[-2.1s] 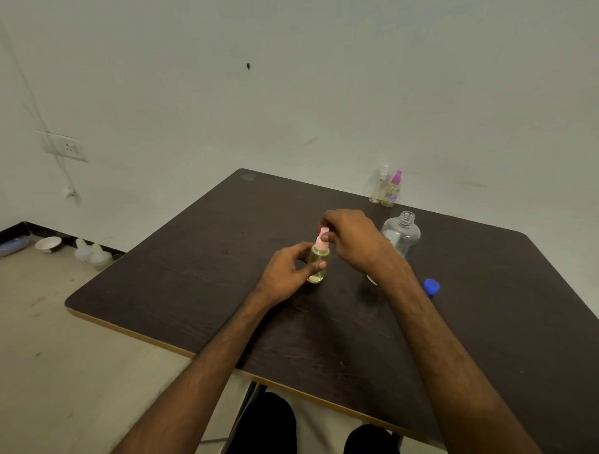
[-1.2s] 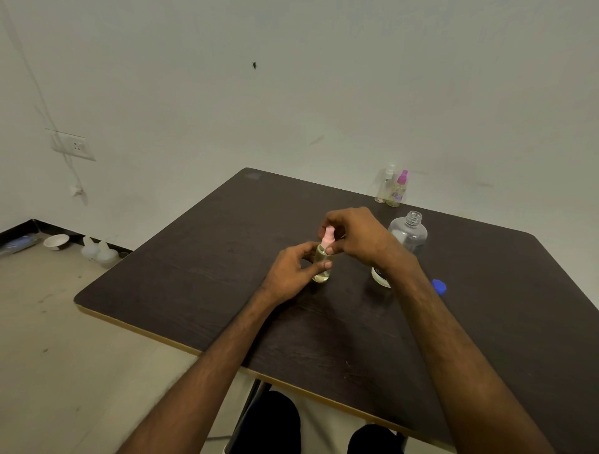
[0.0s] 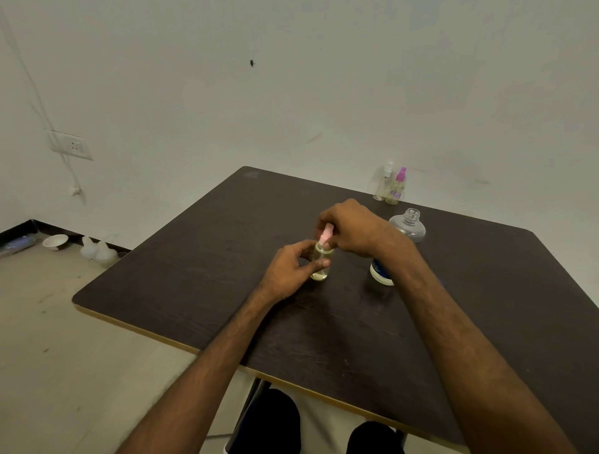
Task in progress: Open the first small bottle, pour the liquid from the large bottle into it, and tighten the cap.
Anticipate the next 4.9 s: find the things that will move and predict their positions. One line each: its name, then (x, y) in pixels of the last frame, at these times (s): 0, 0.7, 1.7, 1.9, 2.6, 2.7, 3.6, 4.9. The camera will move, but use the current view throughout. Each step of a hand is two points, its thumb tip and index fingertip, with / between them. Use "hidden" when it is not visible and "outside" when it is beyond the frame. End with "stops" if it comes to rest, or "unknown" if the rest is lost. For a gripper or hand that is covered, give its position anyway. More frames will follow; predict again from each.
slim small clear bottle: (321, 262) (321, 261) (320, 263) (321, 264) (320, 263) (320, 263) (320, 263) (308, 253)
light pink spray cap: (326, 234) (325, 234) (325, 235) (325, 235) (324, 235) (324, 233) (323, 236) (312, 228)
left hand: (328, 262)/(327, 247) (327, 262)/(327, 247) (327, 260)/(326, 246) (327, 262)/(326, 248) (327, 262)/(326, 249) (326, 262)/(325, 248) (327, 262)/(326, 250) (320, 254)/(311, 239)

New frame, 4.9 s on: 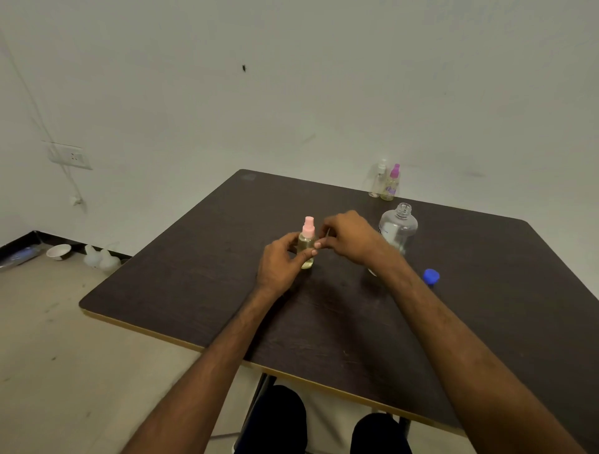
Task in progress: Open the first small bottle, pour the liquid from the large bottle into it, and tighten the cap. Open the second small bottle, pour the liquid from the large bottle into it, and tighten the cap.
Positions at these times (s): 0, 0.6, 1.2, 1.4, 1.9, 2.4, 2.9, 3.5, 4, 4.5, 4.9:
slim small clear bottle: (305, 251) (291, 245) stops
light pink spray cap: (308, 227) (292, 221) stops
small round bottle with purple label: (389, 188) (389, 188) (389, 188) (389, 188) (389, 188) (388, 187) (404, 193) (378, 194) (332, 264) (317, 275) (321, 274)
purple spray cap with tube: (395, 171) (395, 171) (395, 171) (395, 171) (395, 171) (394, 171) (412, 174) (402, 160) (342, 242) (342, 276) (353, 275)
left hand: (316, 251)/(308, 237) (301, 250)/(272, 225) (345, 220)/(352, 204) (341, 239)/(349, 221) (355, 229)/(354, 224) (353, 231)/(353, 219) (351, 236)/(353, 219) (325, 257)/(334, 251) (341, 274)/(335, 249) (321, 288)/(318, 257) (325, 288)/(323, 258)
right hand: (315, 244)/(322, 237) (307, 252)/(310, 243) (442, 157)/(436, 158) (432, 183)/(429, 181) (397, 190)/(408, 189) (383, 187)/(396, 186) (399, 191)/(412, 191) (372, 204)/(385, 186) (335, 277)/(336, 249) (346, 267)/(343, 265) (343, 271)/(339, 271)

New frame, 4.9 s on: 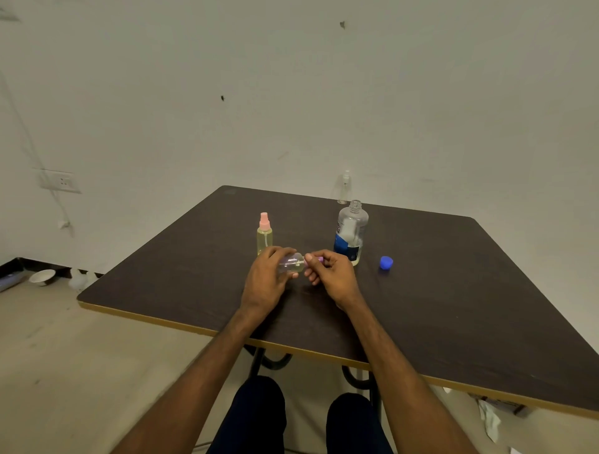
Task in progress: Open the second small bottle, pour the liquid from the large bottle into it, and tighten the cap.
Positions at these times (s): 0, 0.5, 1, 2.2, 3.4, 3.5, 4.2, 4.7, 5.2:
small round bottle with purple label: (291, 263) (286, 263) (286, 262) (279, 257) (286, 259) (286, 260) (297, 272) stops
purple spray cap with tube: (316, 260) (306, 259) (310, 258) (306, 255) (300, 267) (300, 267) hidden hidden hidden
large clear bottle with blue label: (351, 234) (351, 234) (351, 234) (351, 234) (350, 234) (350, 233) (351, 246) (336, 256) (339, 254)
left hand: (295, 275)/(292, 249) (291, 272)/(288, 254) (290, 272)/(287, 253) (289, 263)/(271, 249) (293, 269)/(279, 249) (294, 269)/(279, 250) (306, 283)/(295, 262) stops
right hand: (308, 258)/(306, 260) (310, 259)/(311, 244) (305, 261)/(306, 249) (300, 257)/(308, 248) (335, 239)/(371, 225) (334, 240)/(365, 224) (338, 261)/(362, 229) (338, 276)/(343, 236) (342, 273)/(344, 233)

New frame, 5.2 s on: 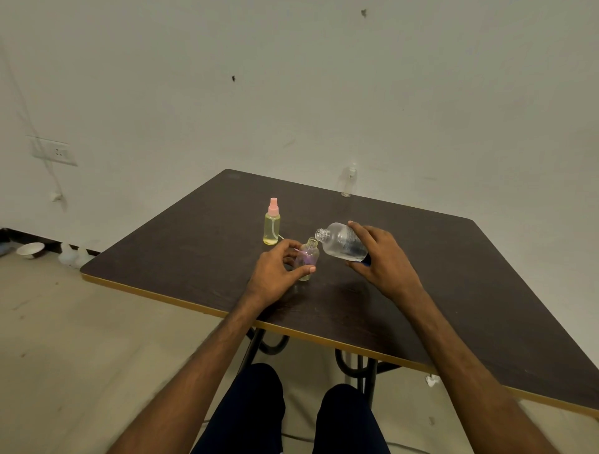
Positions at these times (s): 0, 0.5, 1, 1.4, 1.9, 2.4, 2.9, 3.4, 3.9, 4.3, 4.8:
right hand: (349, 263)/(353, 223) (352, 260)/(354, 222) (356, 258)/(353, 219) (356, 259)/(352, 221) (357, 255)/(351, 217) stops

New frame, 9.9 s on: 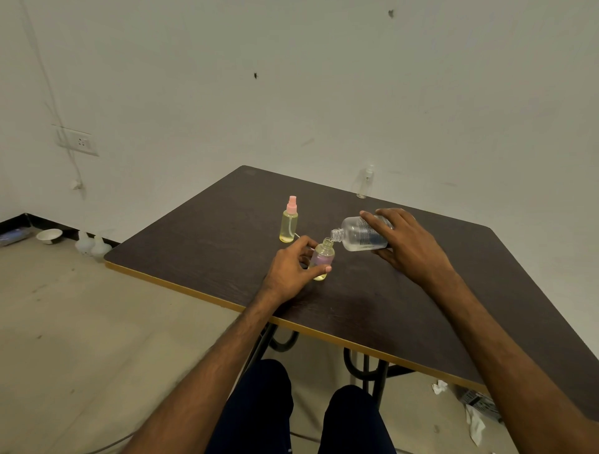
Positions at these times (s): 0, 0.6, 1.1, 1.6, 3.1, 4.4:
purple spray cap with tube: hidden hidden hidden hidden (345, 246) (359, 211)
large clear bottle with blue label: (366, 233) (363, 239) (359, 240) (378, 238) stops
left hand: (331, 268)/(319, 250) (331, 268)/(318, 250) (330, 268)/(317, 248) (325, 262)/(311, 241) (309, 246)/(305, 236) (323, 266)/(313, 243)
right hand: (375, 251)/(368, 213) (369, 258)/(368, 219) (351, 261)/(367, 224) (361, 247)/(389, 227) (346, 255)/(353, 252) (361, 209)/(370, 200)

